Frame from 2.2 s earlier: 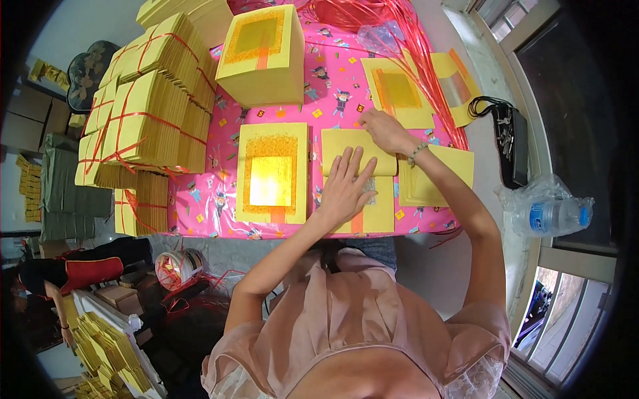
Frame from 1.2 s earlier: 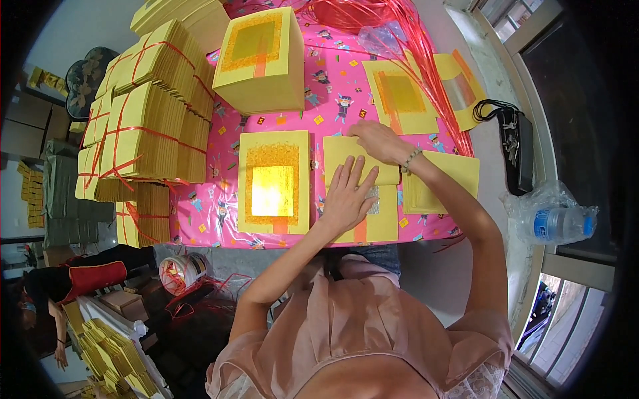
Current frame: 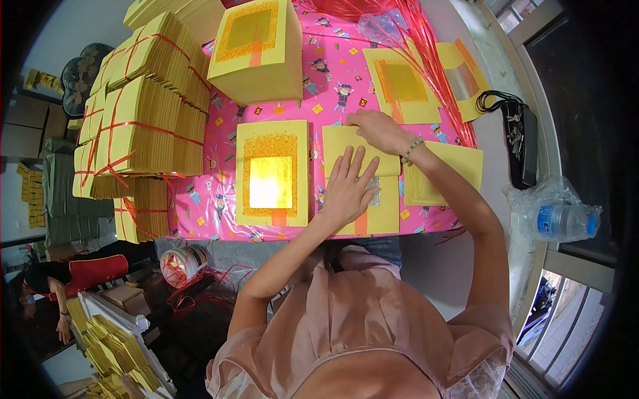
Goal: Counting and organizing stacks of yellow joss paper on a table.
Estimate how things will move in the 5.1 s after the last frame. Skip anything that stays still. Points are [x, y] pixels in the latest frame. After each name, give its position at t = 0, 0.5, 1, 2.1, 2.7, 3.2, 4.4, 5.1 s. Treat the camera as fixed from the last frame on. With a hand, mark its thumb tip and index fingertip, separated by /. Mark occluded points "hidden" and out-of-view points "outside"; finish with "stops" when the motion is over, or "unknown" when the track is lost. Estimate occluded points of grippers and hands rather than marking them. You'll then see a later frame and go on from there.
batch of yellow silver-foil joss paper: [361, 151] [360, 151] [359, 151] [357, 148] [359, 147] [358, 145] [435, 165] [434, 167]
right hand: [359, 133]/[349, 123] [359, 134]/[350, 125] [358, 131]/[348, 122] [374, 194]/[374, 168] [367, 171]/[365, 155] [371, 177]/[369, 159] [462, 183]/[464, 175] [453, 179]/[468, 163]

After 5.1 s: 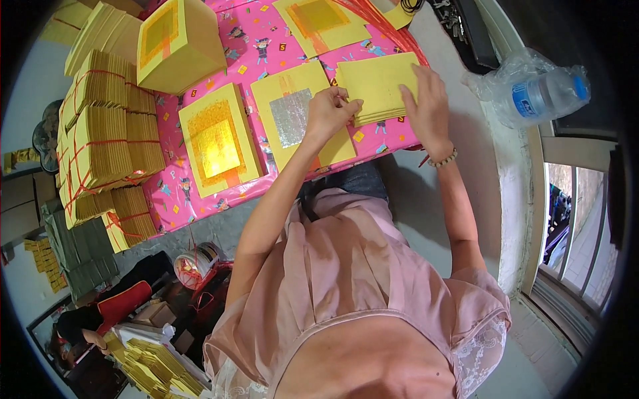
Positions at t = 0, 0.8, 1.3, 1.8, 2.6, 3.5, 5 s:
batch of yellow silver-foil joss paper: [379, 83] [383, 76] [392, 74] stops
batch of yellow silver-foil joss paper: [297, 118] [297, 118] [301, 118] [301, 118] [299, 115] [297, 88] [301, 92]
left hand: [360, 103]/[347, 103] [303, 170]/[297, 154] [307, 172]/[304, 162] [304, 166]/[301, 162] [307, 162]/[301, 153] [325, 137]/[309, 99] [327, 128]/[309, 97]
right hand: [401, 87]/[412, 66] [381, 94]/[381, 71] [339, 165]/[332, 152] [340, 157]/[334, 151] [336, 150]/[335, 143] [302, 66]/[308, 60] [295, 79]/[285, 75]

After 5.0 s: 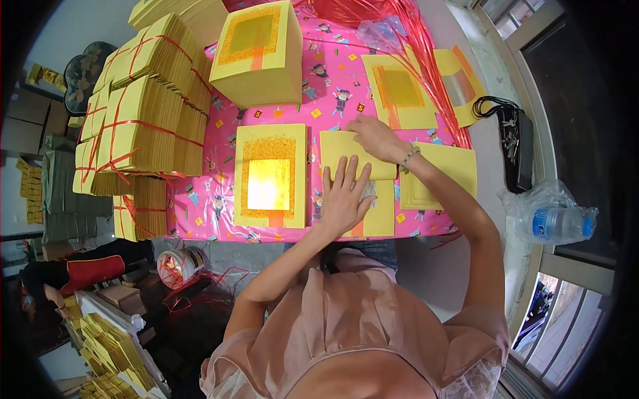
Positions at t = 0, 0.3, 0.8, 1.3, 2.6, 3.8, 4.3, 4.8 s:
batch of yellow silver-foil joss paper: [358, 155] [358, 155] [357, 157] [356, 155] [356, 152] [364, 171] [402, 175] [433, 168]
right hand: [357, 140]/[348, 131] [356, 140]/[348, 130] [351, 140]/[342, 131] [363, 180]/[360, 151] [357, 184]/[358, 161] [407, 191]/[420, 169] [441, 197]/[448, 179] [456, 181]/[461, 173]

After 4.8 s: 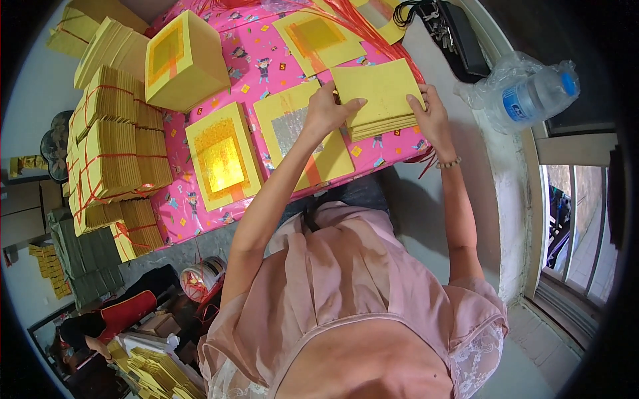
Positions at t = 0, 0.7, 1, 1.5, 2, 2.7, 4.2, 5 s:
left hand: [364, 104]/[348, 93] [368, 109]/[345, 97] [369, 108]/[346, 94] [358, 109]/[334, 96] [303, 167]/[297, 153] [307, 186]/[305, 170] [303, 177]/[302, 172] [305, 182]/[305, 169]
right hand: [409, 97]/[413, 89] [409, 100]/[417, 88] [377, 105]/[383, 76] unknown

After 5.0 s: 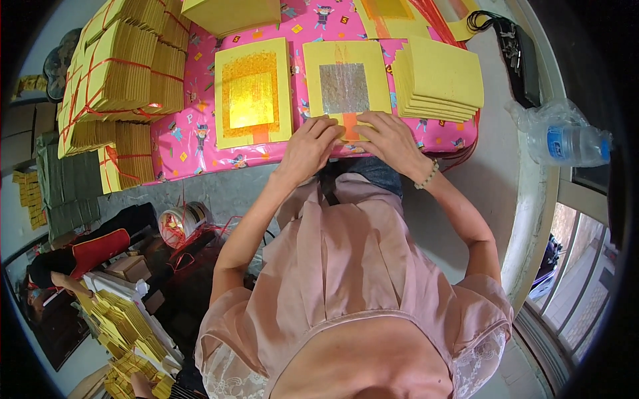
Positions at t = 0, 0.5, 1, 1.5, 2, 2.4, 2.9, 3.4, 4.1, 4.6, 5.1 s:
batch of yellow silver-foil joss paper: [345, 89] [346, 89] [346, 89] [346, 89] [344, 77] [351, 64] [349, 66] stops
left hand: [336, 144]/[340, 130] [333, 147]/[343, 124] [336, 148]/[344, 122] [341, 148]/[344, 123] [339, 114]/[336, 88] [362, 116]/[362, 78] [363, 108]/[359, 71] [362, 107]/[359, 72] [364, 109]/[361, 73] [366, 110]/[366, 77] [365, 109]/[365, 78]
right hand: [360, 147]/[358, 128] [359, 148]/[356, 128] [359, 149]/[356, 128] [361, 146]/[360, 129] [361, 98]/[367, 93] [349, 44]/[353, 42] [340, 47]/[338, 43] [343, 53]/[336, 46] stops

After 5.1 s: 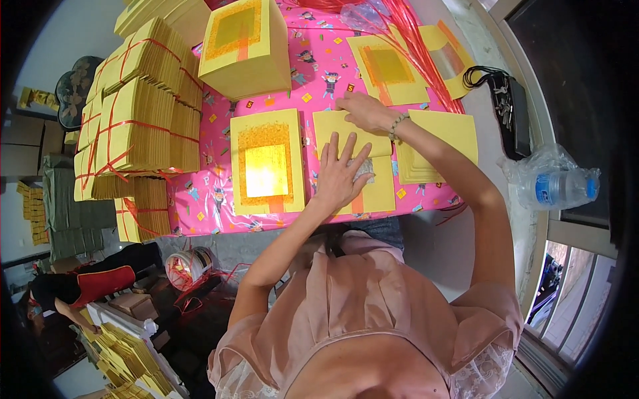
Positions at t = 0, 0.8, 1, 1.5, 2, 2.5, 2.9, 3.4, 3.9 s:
batch of yellow silver-foil joss paper: [352, 134] [350, 131] [350, 131] [349, 132] [351, 128] [343, 130] [382, 134] [435, 139] [431, 143]
left hand: [369, 175]/[369, 145] [363, 174]/[364, 145] [355, 177]/[349, 144] [346, 175]/[344, 144] [331, 144]/[311, 123] [324, 157]/[300, 131] [353, 167]/[338, 134] [416, 152]/[401, 134] [416, 159]/[399, 136]
right hand: [349, 121]/[340, 111] [347, 182]/[369, 145] [345, 187]/[362, 148] [348, 182]/[357, 149] [350, 156]/[354, 136] [359, 165]/[363, 142] [423, 155]/[442, 129] [461, 145]/[471, 132] [456, 148]/[465, 136]

